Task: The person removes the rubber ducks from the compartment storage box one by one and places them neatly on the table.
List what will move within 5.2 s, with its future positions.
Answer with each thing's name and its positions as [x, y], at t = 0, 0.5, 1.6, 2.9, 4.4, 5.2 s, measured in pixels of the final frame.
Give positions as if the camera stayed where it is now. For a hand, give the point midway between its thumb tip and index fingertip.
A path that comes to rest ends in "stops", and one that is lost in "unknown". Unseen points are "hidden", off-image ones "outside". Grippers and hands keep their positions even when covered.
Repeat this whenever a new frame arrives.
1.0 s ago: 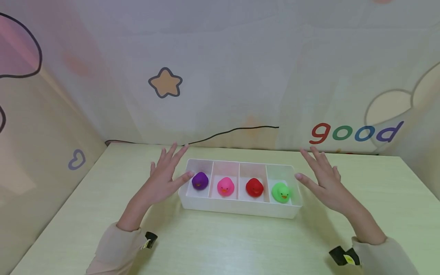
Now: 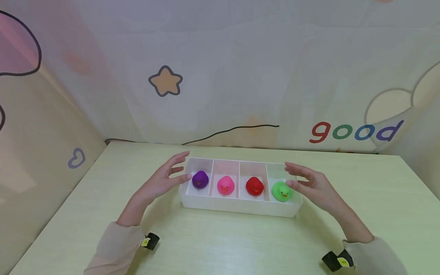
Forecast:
green rubber duck: [281, 191] [281, 191] [280, 192] [287, 170] [299, 160] [296, 159]
left hand: [195, 161] [197, 167] [197, 171] stops
right hand: [284, 170] [279, 180] [278, 189] [288, 167] [299, 156] [295, 156]

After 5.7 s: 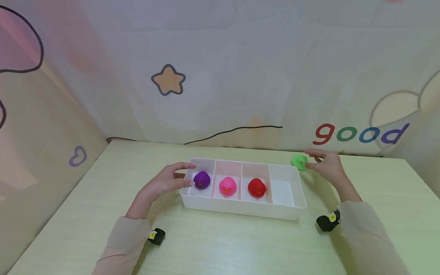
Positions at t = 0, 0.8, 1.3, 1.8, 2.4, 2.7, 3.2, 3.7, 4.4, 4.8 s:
red rubber duck: [256, 188] [256, 188] [256, 188] [256, 188] [256, 188] [256, 188] [256, 188] [257, 187] [261, 179] [268, 174]
right hand: [301, 157] [295, 162] [282, 169] [270, 176] [258, 180] [255, 184] [253, 187] [254, 185] [262, 175] [270, 171]

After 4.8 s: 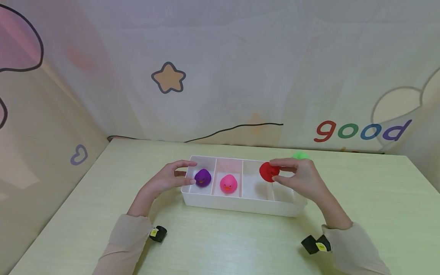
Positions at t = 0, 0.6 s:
red rubber duck: [269, 172] [283, 166]
right hand: [271, 168] [285, 162]

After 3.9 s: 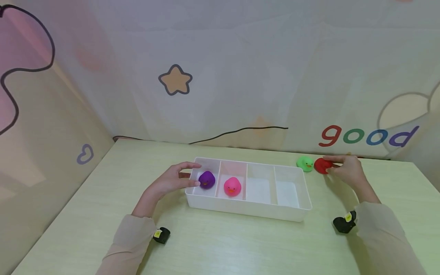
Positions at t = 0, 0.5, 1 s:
right hand: [320, 162] [316, 158] [302, 159]

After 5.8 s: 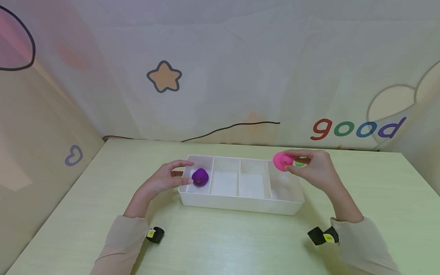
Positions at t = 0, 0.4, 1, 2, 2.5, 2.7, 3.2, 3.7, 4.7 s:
pink rubber duck: [283, 161] [297, 159] [305, 162] [303, 172] stops
right hand: [284, 159] [296, 155] [303, 158] [301, 167] [300, 169] [299, 167] [292, 161] [272, 164] [222, 170]

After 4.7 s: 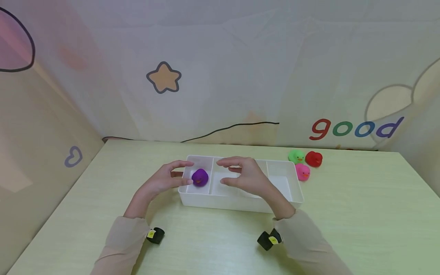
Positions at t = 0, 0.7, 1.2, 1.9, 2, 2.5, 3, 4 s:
purple rubber duck: [200, 177] [200, 177] [196, 178] [200, 177] [201, 175] [208, 170] [227, 166] [270, 161]
right hand: [222, 170] [202, 172] [199, 178] [201, 174] [202, 172] [211, 167] [230, 164] [271, 159]

